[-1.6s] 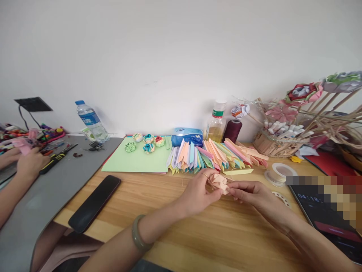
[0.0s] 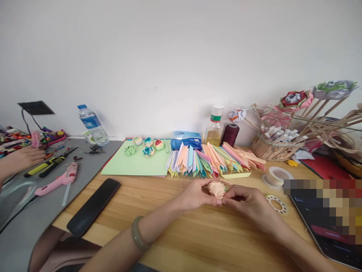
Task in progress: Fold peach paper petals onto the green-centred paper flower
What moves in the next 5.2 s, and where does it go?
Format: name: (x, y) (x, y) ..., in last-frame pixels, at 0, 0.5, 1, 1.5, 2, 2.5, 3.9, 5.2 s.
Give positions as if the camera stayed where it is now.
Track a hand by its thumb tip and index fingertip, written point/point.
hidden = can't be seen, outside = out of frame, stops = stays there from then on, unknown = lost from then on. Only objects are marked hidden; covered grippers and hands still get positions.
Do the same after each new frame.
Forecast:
left hand: (226, 207)/(226, 185) (223, 202)/(222, 180) (224, 205)/(227, 185) (223, 201)/(223, 181) (224, 205)/(226, 184) (223, 202)/(224, 181) (220, 199)/(222, 186) (210, 183)/(217, 184)
right hand: (222, 199)/(224, 204) (223, 195)/(219, 198) (221, 198)/(225, 203) (221, 197)/(217, 200) (219, 199)/(223, 204) (219, 196)/(225, 202) (227, 188)/(228, 196) (230, 186)/(229, 195)

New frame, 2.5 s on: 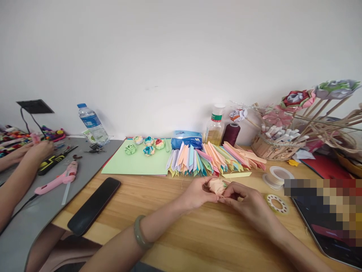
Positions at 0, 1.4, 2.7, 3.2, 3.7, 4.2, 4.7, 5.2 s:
peach paper flower with green centre: (217, 187) (219, 191) (218, 188) (215, 188) (219, 190) (220, 193) (219, 201) (218, 200)
left hand: (224, 201)/(225, 180) (221, 198)/(223, 185) (211, 183)/(218, 183) (209, 182)/(219, 182) (214, 195)/(224, 180) (214, 198)/(228, 187) (218, 186)/(225, 192) (218, 193)/(229, 192)
right hand: (220, 195)/(226, 202) (228, 188)/(229, 196) (231, 185)/(230, 195) (233, 188)/(233, 189) (228, 196)/(223, 183) (226, 197)/(222, 187) (226, 204)/(218, 194) (227, 202)/(220, 198)

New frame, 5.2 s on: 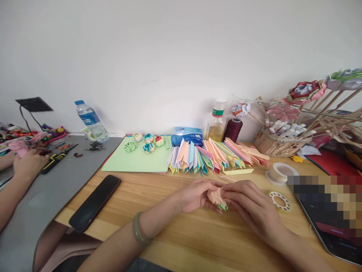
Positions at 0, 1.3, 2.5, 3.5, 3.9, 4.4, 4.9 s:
peach paper flower with green centre: (218, 197) (218, 186) (216, 186) (216, 183) stops
right hand: (228, 199)/(220, 196) (226, 187)/(226, 195) (223, 194)/(222, 199) (224, 189)/(220, 190) stops

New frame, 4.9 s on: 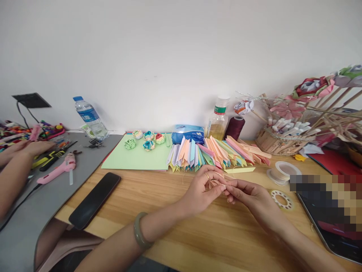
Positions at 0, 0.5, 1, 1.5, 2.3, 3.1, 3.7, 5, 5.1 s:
left hand: (224, 186)/(227, 186) (225, 187)/(228, 187) (225, 187)/(225, 169) (225, 185)/(223, 168) (222, 183)/(221, 168) (224, 184)/(222, 168) (224, 185)/(222, 170) stops

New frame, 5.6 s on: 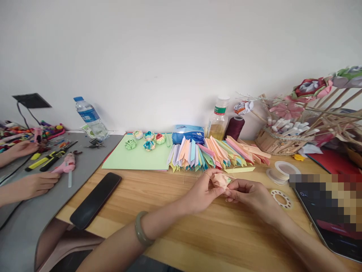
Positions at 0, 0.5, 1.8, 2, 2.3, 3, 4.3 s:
peach paper flower with green centre: (221, 181) (222, 181) (225, 188) (225, 189) (225, 189) (226, 189) (227, 191)
left hand: (226, 189)/(224, 175) (218, 173)/(218, 170) (230, 196)/(227, 180) (231, 197)/(227, 180) (230, 195)/(228, 180) (231, 200)/(231, 180) (233, 200)/(232, 179)
right hand: (223, 191)/(226, 194) (226, 191)/(229, 197) (236, 182)/(237, 185) (236, 182)/(237, 183) (236, 181)/(238, 184) (238, 182)/(235, 181) (236, 181)/(238, 181)

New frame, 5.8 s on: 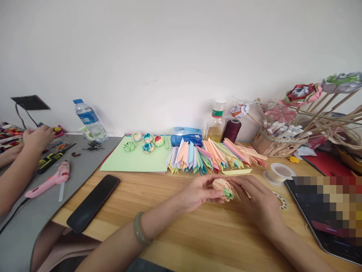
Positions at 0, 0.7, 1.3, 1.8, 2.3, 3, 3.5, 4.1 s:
peach paper flower with green centre: (223, 189) (221, 184) (221, 189) (220, 185) (217, 182) (216, 185) (221, 192) (221, 185)
left hand: (226, 195)/(227, 180) (219, 182)/(222, 177) (219, 180)/(225, 182) (213, 174)/(224, 182) (209, 170)/(222, 180) (209, 171)/(221, 177) (218, 182)/(225, 179) (225, 193)/(225, 177)
right hand: (233, 183)/(229, 181) (238, 176)/(230, 180) (227, 182)/(231, 195) (226, 180)/(231, 193) (234, 181)/(243, 198) (230, 181)/(228, 187) (232, 189)/(224, 182) (236, 181)/(234, 184)

